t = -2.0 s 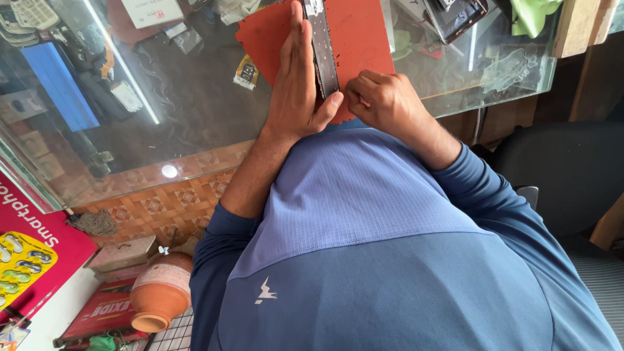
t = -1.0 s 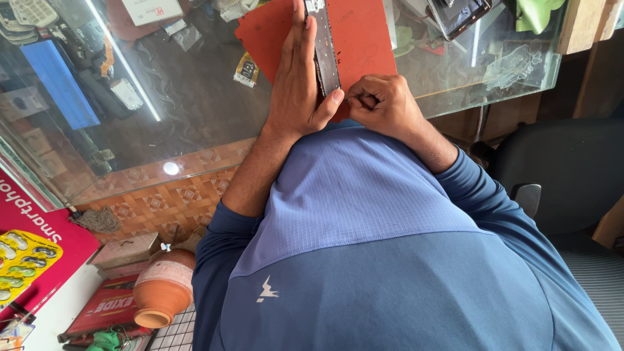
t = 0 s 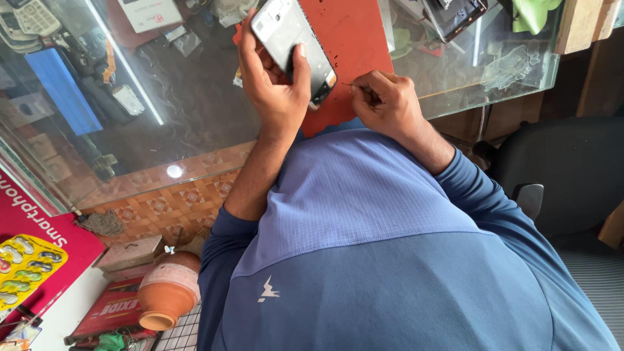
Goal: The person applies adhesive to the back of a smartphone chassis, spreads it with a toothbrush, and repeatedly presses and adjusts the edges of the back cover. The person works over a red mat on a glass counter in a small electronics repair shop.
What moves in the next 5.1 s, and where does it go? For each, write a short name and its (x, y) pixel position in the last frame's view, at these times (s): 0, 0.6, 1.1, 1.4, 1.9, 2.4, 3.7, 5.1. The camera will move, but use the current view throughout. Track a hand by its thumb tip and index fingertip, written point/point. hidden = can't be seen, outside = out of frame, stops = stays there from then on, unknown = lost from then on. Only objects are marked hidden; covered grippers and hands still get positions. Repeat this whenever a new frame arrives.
smartphone chassis: (294, 47) (303, 62) (296, 56) (300, 43) (313, 59) (319, 63) stops
left hand: (299, 51)/(252, 18) (308, 70)/(269, 46) (301, 56)/(257, 21) (296, 30)/outside (308, 49)/outside (314, 52)/outside (315, 49)/outside (316, 48)/outside
right hand: (358, 89)/(359, 88) (350, 92)/(352, 91) (348, 78)/(348, 77) (335, 57)/(338, 55) (335, 26)/(337, 24) (325, 13)/(326, 12) (337, 36)/(345, 33) (321, 14)/(319, 6)

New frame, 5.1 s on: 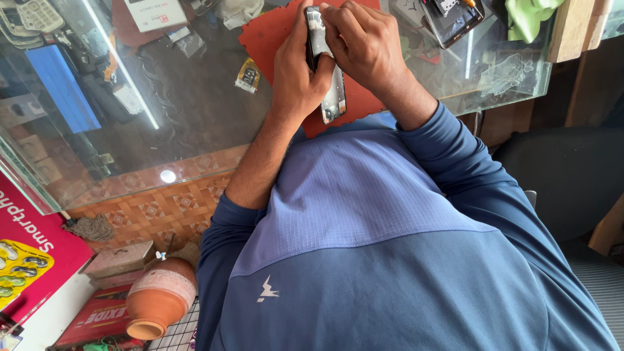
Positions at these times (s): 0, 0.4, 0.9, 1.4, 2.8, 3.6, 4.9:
smartphone chassis: (327, 65) (327, 65) (327, 65) (327, 63) (311, 45) (319, 55) (321, 54)
left hand: (322, 54)/outside (323, 55)/outside (322, 55)/outside (323, 51)/outside (311, 48)/(276, 10) (314, 45)/outside (316, 44)/outside
right hand: (329, 22)/(328, 13) (329, 23)/(326, 14) (331, 23)/(327, 12) (341, 21)/(353, 25) (352, 83)/(358, 82) (338, 20)/(340, 14) (341, 21)/(351, 26)

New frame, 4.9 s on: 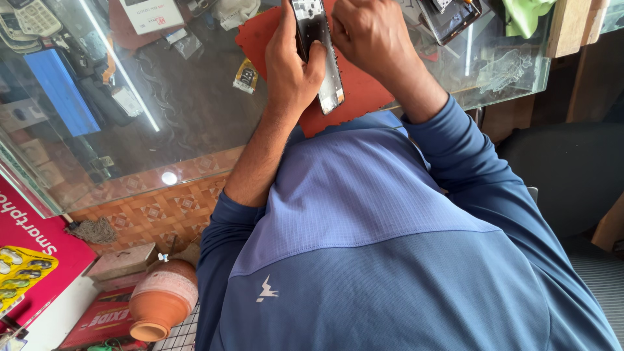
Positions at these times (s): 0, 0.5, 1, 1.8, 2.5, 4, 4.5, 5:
smartphone chassis: (319, 53) (321, 57) (326, 61) (329, 65) (327, 63) (311, 47) (307, 50) (306, 54)
small metal scalpel blade: hidden (349, 99) hidden hidden hidden hidden (374, 56) (374, 56)
left hand: (314, 43)/outside (318, 47)/outside (321, 51)/outside (321, 54)/outside (323, 52)/(304, 1) (308, 50)/(270, 15) (303, 42)/outside (299, 42)/outside
right hand: (339, 20)/(349, 24) (357, 104)/(360, 101) (367, 53)/(376, 56) (329, 23)/(328, 14) (344, 23)/(353, 26) (363, 77)/(364, 74) (434, 16)/(458, 2) outside

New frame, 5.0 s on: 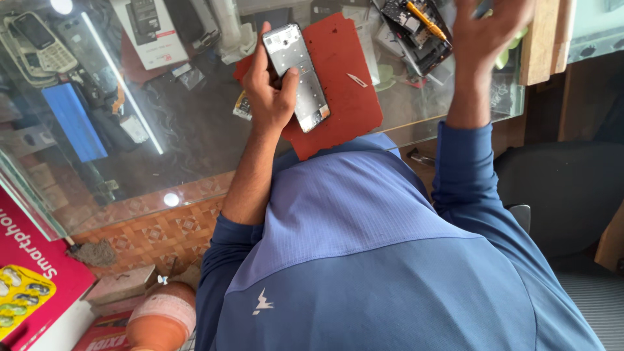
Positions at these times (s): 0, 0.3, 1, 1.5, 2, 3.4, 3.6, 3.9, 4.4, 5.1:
smartphone chassis: (296, 78) (294, 74) (294, 75) (294, 74) (295, 75) (295, 76) (294, 77) (291, 70) (275, 85) (290, 102)
small grimy bottle with nozzle: (484, 8) (339, 51) (326, 53) (351, 53) (354, 67) hidden hidden hidden hidden hidden
left hand: (291, 68)/(264, 24) (289, 65)/(260, 21) (287, 65)/(260, 22) (288, 66)/(261, 22) (289, 66)/(263, 23) (290, 68)/(263, 23) (289, 67)/(261, 24) (287, 63)/(261, 25) (271, 73)/(261, 64) (297, 103)/(272, 81)
right hand: outside/(470, 0) (332, 61)/(342, 24) (322, 67)/(324, 31) (345, 63)/(352, 30) (350, 78)/(356, 47) unknown

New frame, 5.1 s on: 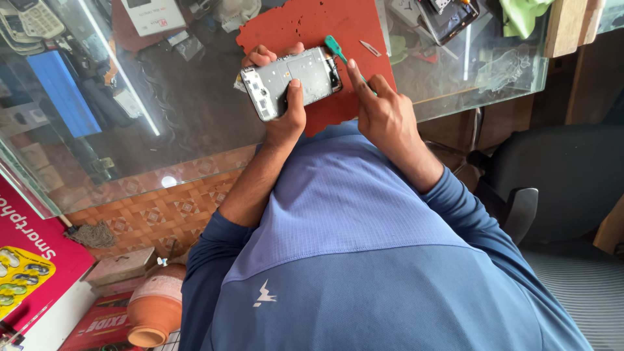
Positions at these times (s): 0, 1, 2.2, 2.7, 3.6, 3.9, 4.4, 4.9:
smartphone chassis: (292, 83) (293, 84) (295, 67) (292, 63) (294, 66) (294, 64) (290, 66) (296, 88)
green toothbrush: (355, 72) (352, 71) (370, 94) (364, 107) (348, 91) (328, 54) (325, 48) (346, 71)
left hand: (299, 84)/(273, 59) (300, 85)/(274, 59) (288, 47)/(266, 12) (274, 27)/(262, 16) (276, 29)/(265, 16) (276, 27)/(263, 14) (274, 27)/(256, 11) (295, 58)/(290, 57)
right hand: (366, 100)/(353, 62) (359, 98)/(350, 60) (385, 117)/(366, 84) (381, 131)/(357, 97) (366, 116)/(338, 75) (348, 84)/(320, 41) (338, 78)/(314, 36) (358, 99)/(339, 59)

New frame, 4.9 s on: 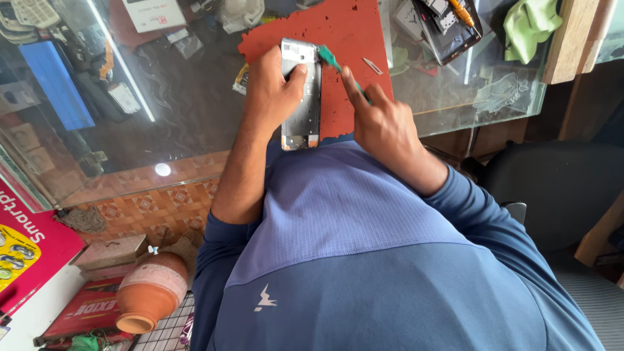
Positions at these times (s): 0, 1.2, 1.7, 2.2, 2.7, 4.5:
smartphone chassis: (301, 95) (284, 80) (291, 87) (309, 86) (309, 85) (308, 59)
green toothbrush: (353, 82) (353, 68) (353, 72) (350, 95) (348, 103) (408, 23)
left hand: (302, 65)/(297, 64) (302, 52)/(291, 45) (303, 56)/(289, 52) (310, 59)/(304, 59) (308, 57)/(301, 60) (287, 85)/(246, 42)
right hand: (363, 110)/(347, 70) (377, 90)/(346, 58) (369, 98)/(349, 62) (360, 124)/(348, 83) (357, 134)/(347, 90) outside

